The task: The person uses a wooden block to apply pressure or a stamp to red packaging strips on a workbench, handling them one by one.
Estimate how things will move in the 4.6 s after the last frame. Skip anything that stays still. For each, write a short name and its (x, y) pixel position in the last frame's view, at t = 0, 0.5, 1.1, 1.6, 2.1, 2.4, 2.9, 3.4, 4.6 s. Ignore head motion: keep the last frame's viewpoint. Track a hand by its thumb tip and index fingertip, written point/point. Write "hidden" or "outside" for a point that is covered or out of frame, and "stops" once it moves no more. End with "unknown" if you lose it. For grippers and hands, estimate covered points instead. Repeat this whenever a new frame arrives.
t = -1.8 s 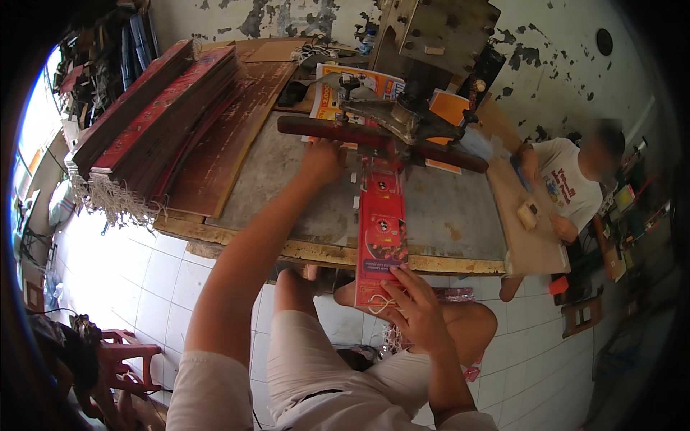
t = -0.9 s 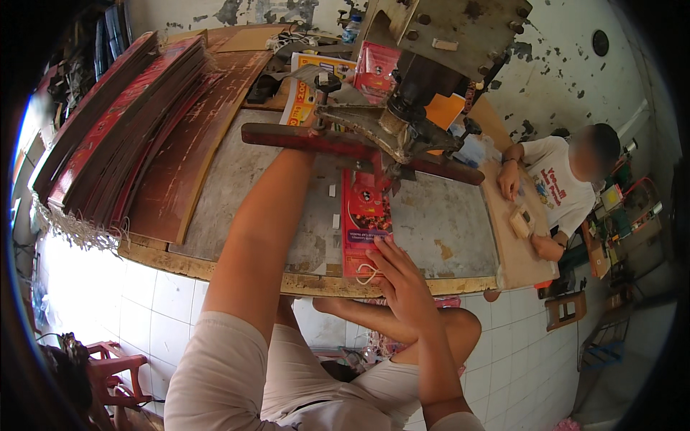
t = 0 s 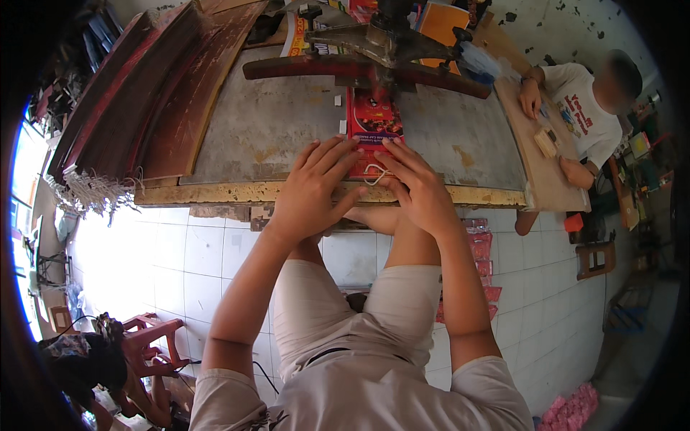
red packaging strip with string loop: (375, 116) (377, 120) (374, 123) (373, 122) (376, 122) (375, 106) (371, 100) (374, 105) (374, 128)
small wooden block: (546, 142) (546, 142) (546, 142) (544, 138) (501, 148) (384, 154) (371, 120) (373, 118) (544, 142)
left hand: (360, 187)/(359, 149) (358, 182)/(360, 159) (353, 185)/(356, 159) (399, 212)/(399, 175) (402, 210)/(399, 175) (396, 212)/(393, 179) (400, 210)/(401, 175) (400, 214)/(401, 178) (315, 216)/(302, 198)

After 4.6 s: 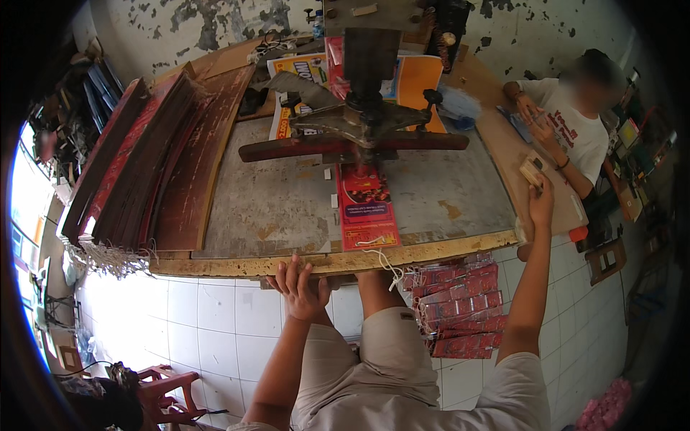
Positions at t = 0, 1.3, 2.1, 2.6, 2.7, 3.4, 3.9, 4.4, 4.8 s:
red packaging strip with string loop: (365, 192) (402, 182) (570, 326) hidden hidden hidden hidden hidden hidden
bundle of red packaging strips: hidden hidden (103, 169) (103, 169) (103, 169) (111, 157) (60, 145) (90, 258) (185, 191)
left hand: (319, 279)/(305, 264) (325, 272)/(313, 254) (89, 221)/(64, 213) (108, 230)/(98, 218) (105, 228)/(98, 218) (107, 226)/(99, 210) unknown
right hand: (533, 185)/(539, 173) (445, 256)/(431, 230) (609, 335)/(615, 326) (434, 323)/(437, 310) (422, 317)/(423, 303) (378, 331)/(377, 313) (344, 337)/(337, 317) (318, 215)/(312, 165) (278, 291)/(271, 242)

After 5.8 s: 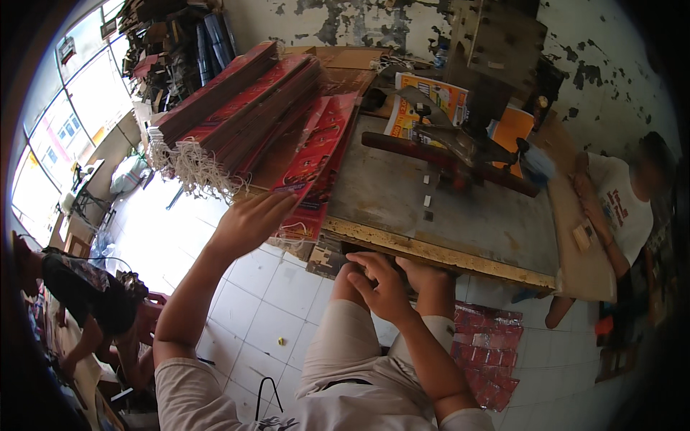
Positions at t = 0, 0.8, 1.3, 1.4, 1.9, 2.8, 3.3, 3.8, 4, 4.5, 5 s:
small wooden block: (582, 236) (582, 236) (582, 236) (582, 236) (582, 236) (582, 236) (582, 234) (482, 242) (457, 210) (451, 197) (454, 196)
red packaging strip with string loop: (313, 153) (477, 313) (438, 282) (440, 283) (439, 285) (438, 280) stops
left hand: (287, 222)/(296, 206) (442, 286)/(451, 259) (425, 258)/(432, 230) stops
right hand: (346, 281)/(348, 256) (486, 321)/(501, 289) (453, 298)/(469, 270) (468, 283)/(482, 260) (461, 265)/(469, 241) (491, 257)/(500, 236) (581, 244)/(585, 232) (484, 281)/(485, 263) (455, 243)/(453, 227) (454, 218)/(453, 204) (455, 217)/(462, 202)

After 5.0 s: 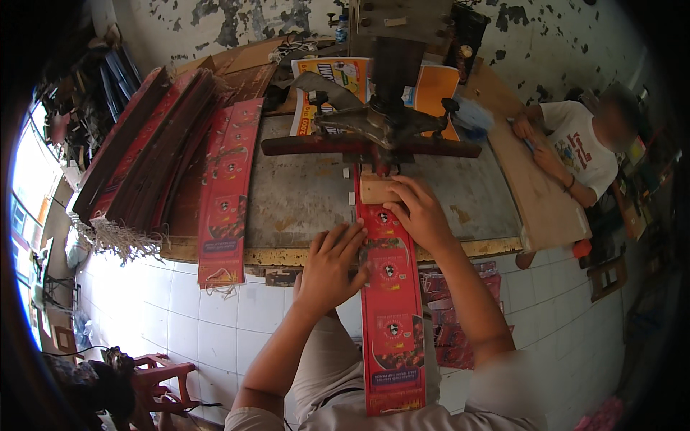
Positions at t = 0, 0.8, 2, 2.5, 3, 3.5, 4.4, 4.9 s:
small wooden block: (377, 190) (544, 187) (541, 192) (541, 192) (541, 192) (541, 192) (532, 192) (381, 217)
red packaging strip with string loop: (390, 278) (388, 279) (390, 276) (386, 256) stops
left hand: (365, 265)/(363, 231) (347, 297)/(345, 275) (368, 297)/(366, 272) (367, 265)/(366, 235) (362, 261)/(364, 230) stops
right hand: (387, 206)/(392, 188) (542, 196)/(548, 190) (416, 322)/(426, 290) (408, 266)/(413, 244) (405, 246)/(405, 224) (405, 245)/(405, 223) (535, 201)/(536, 186) (393, 246)/(383, 224)

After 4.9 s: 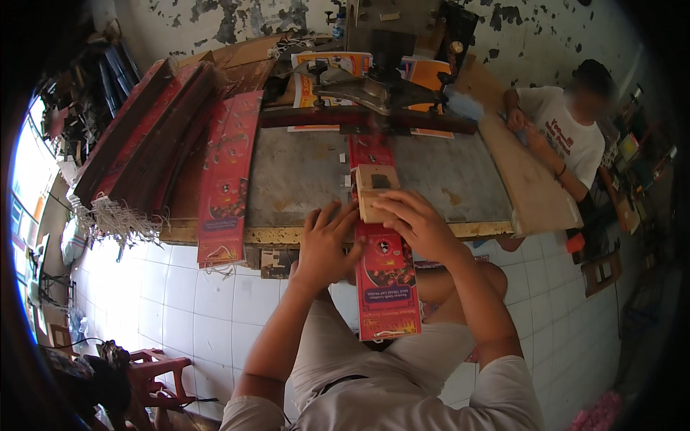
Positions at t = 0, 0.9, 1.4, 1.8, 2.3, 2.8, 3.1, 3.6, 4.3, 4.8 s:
small wooden block: (377, 192) (376, 172) (425, 211) (530, 172) stops
red packaging strip with string loop: (384, 235) (384, 225) (383, 231) (383, 231) (383, 231) (383, 226) (383, 217) (381, 198) (382, 208) (382, 207)
left hand: (360, 240)/(357, 210) (361, 244)/(359, 213) (345, 253)/(342, 227) (345, 257)/(340, 231) (346, 261)/(341, 235) (362, 272)/(360, 245) (364, 263)/(360, 232) (362, 249)/(360, 214) stops
right hand: (389, 225)/(379, 203) (382, 189)/(388, 171) (441, 239)/(444, 222) (529, 181)/(536, 176) (515, 195)/(523, 183) (398, 255)/(401, 220) (398, 245)/(404, 209) (388, 205)/(394, 172) (387, 206)/(400, 174) (408, 197)/(416, 173)

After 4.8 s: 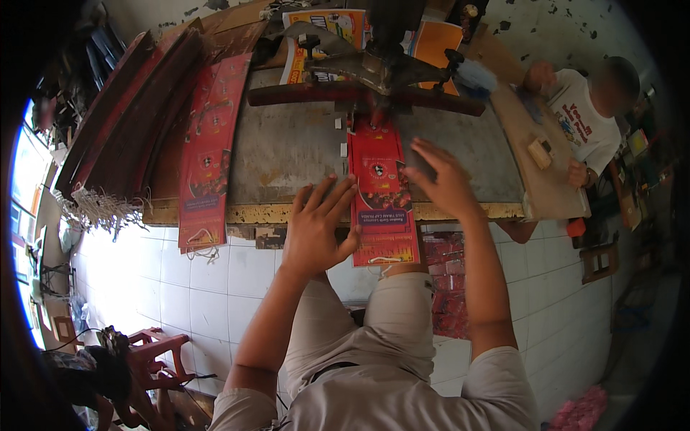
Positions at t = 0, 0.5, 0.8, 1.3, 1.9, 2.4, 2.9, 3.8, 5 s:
small wooden block: (540, 152) (540, 153) (516, 159) (379, 151) (373, 142) (377, 143) (491, 161) (544, 157) (544, 157)
left hand: (354, 228)/(354, 187) (355, 230)/(356, 187) (356, 228)/(356, 185) (357, 227)/(355, 185) (356, 230)/(354, 189) (358, 230)/(356, 189) (340, 246)/(327, 210) (335, 245)/(326, 218) (344, 77)/(343, 68)
right hand: (412, 170)/(421, 143) (537, 161)/(540, 145) (518, 178)/(519, 163) (386, 186)/(377, 167) (381, 165)/(382, 144) (382, 164)/(394, 142) (499, 187)/(506, 175) (536, 175)/(547, 165) (384, 273)/(391, 228)

